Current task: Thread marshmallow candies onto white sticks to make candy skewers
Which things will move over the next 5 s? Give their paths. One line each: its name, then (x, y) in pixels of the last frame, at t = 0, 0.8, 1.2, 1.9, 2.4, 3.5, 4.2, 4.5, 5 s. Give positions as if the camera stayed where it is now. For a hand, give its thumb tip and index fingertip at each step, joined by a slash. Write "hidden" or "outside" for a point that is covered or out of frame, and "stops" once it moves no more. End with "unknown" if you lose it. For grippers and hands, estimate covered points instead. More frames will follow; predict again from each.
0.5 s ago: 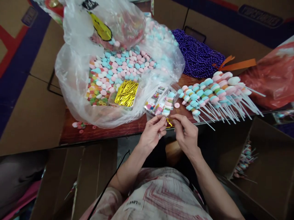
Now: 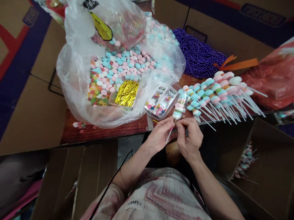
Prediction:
wrapped marshmallow skewer: (180, 107) (223, 132) hidden hidden hidden hidden hidden hidden hidden
gold twist tie: (175, 122) (213, 147) hidden hidden hidden hidden hidden hidden hidden
clear printed candy wrapper: hidden hidden (160, 97) (172, 120) (183, 125) (161, 109) (156, 105) (159, 105) (159, 106)
left hand: (174, 118)/(177, 120) (184, 122)/(187, 124) (155, 102)/(156, 103) (170, 116)/(168, 117) (179, 119)/(178, 122) (151, 100)/(150, 103) (150, 96)/(151, 101) (154, 96)/(153, 102) (154, 96)/(153, 102)
right hand: (180, 124)/(177, 125) (215, 150)/(212, 152) (255, 154)/(251, 157) (176, 120)/(174, 122) (191, 126)/(189, 131) (204, 103)/(204, 107) (213, 131)/(209, 133) stops

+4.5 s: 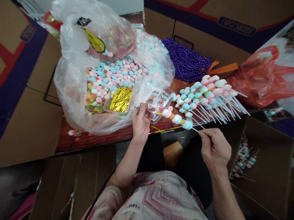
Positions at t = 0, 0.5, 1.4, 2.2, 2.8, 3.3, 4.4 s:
pastel marshmallow skewer with orange gummies: (177, 119) (178, 118) (172, 122) (171, 125) (166, 123) (160, 123) (157, 123)
left hand: (145, 101)/(145, 106) (144, 101)/(145, 107) (140, 102)/(141, 110) (145, 104)/(144, 110) (146, 106)/(147, 108) (153, 110)/(154, 110) (153, 110)/(157, 114)
right hand: (201, 134)/(198, 135) (202, 133)/(199, 135) (194, 137)/(193, 138) (194, 137)/(192, 138) (184, 137)/(183, 140) (175, 138)/(173, 144) (166, 138)/(164, 144)

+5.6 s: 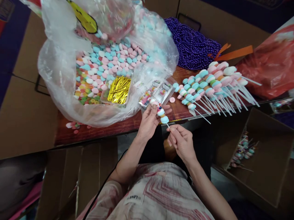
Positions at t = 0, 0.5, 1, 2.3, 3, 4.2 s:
clear printed candy wrapper: (156, 104) (155, 105) (156, 105) (154, 106) (81, 101) (157, 99)
pastel marshmallow skewer with orange gummies: (161, 113) (160, 114) (159, 114) (153, 103) (83, 102) (156, 100)
left hand: (158, 103)/(160, 105) (159, 103)/(160, 107) (159, 104)/(160, 107) (162, 111)/(164, 113) (97, 110)/(102, 108) (150, 112)/(149, 115)
right hand: (171, 126)/(168, 131) (168, 132)/(164, 131) (168, 133)/(163, 130) (163, 126)/(163, 131) (122, 90)/(123, 94) (151, 113)/(155, 117)

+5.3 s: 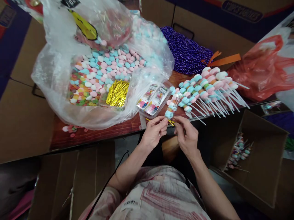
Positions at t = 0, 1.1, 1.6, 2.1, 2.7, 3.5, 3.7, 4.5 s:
clear printed candy wrapper: (173, 105) (194, 121) (269, 144) hidden hidden hidden hidden hidden
pastel marshmallow skewer with orange gummies: (172, 107) (195, 122) (270, 144) hidden hidden hidden hidden hidden
gold twist tie: (171, 122) (198, 140) (255, 146) hidden hidden hidden hidden hidden
clear printed candy wrapper: hidden hidden (152, 95) (161, 103) (182, 126) (173, 120) (173, 120) (164, 108)
left hand: (171, 119)/(168, 121) (205, 139)/(203, 142) (154, 104)/(156, 99) (165, 105)/(162, 107) (179, 122)/(176, 120) (171, 116)/(166, 116) (167, 113)/(166, 116) (152, 101)/(153, 105)
right hand: (175, 124)/(171, 120) (201, 143)/(194, 142) (252, 147)/(238, 147) (172, 123)/(173, 117) (185, 130)/(183, 132) (182, 121)/(182, 126) (186, 118)/(186, 129) (217, 94)/(215, 97)

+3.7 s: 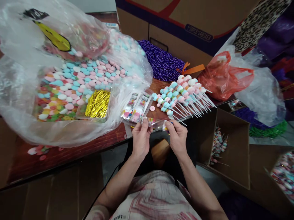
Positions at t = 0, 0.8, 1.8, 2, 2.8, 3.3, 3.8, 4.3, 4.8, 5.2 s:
clear printed candy wrapper: (155, 125) (147, 114) (137, 114) (134, 114) (135, 117) (132, 116) (133, 118) (134, 115) (136, 116) (138, 116)
pastel marshmallow skewer with green gummy: hidden hidden (162, 122) (159, 124) (156, 125) (154, 125) (150, 126) (145, 125) stops
left hand: (148, 118)/(148, 121) (135, 108)/(135, 112) (125, 105)/(127, 110) (124, 106)/(126, 112) (127, 106)/(127, 112) (121, 106)/(126, 111) (128, 111)/(132, 113) (134, 112)/(138, 114) (137, 114)/(140, 115) (141, 114)/(142, 117)
right hand: (167, 121)/(168, 132) (191, 97)/(190, 100) (180, 131)/(177, 132) (177, 131)/(175, 134) (174, 133)/(170, 135) (172, 136)/(170, 138) (166, 135)/(163, 138) (156, 137)/(155, 140) (158, 138)/(154, 138) (157, 136)/(154, 137)

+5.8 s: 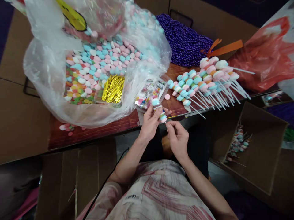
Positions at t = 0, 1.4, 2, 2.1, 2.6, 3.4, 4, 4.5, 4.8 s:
pastel marshmallow skewer with green gummy: (159, 111) (161, 110) (166, 114) (165, 114) (164, 113) (162, 113) (163, 112) (163, 111) (163, 109)
left hand: (164, 106)/(162, 108) (158, 101)/(163, 104) (160, 100)/(161, 106) (159, 101)/(160, 107) (160, 104)/(161, 109) (163, 107)/(165, 109) (160, 105)/(160, 107) (161, 112)/(159, 111) (162, 111)/(161, 108)
right hand: (167, 124)/(165, 126) (172, 123)/(167, 124) (177, 122)/(175, 126) (178, 122)/(176, 126) (175, 122)/(173, 126) (170, 124)/(166, 125) (172, 120)/(170, 125) (174, 120)/(172, 126) (171, 122)/(169, 126)

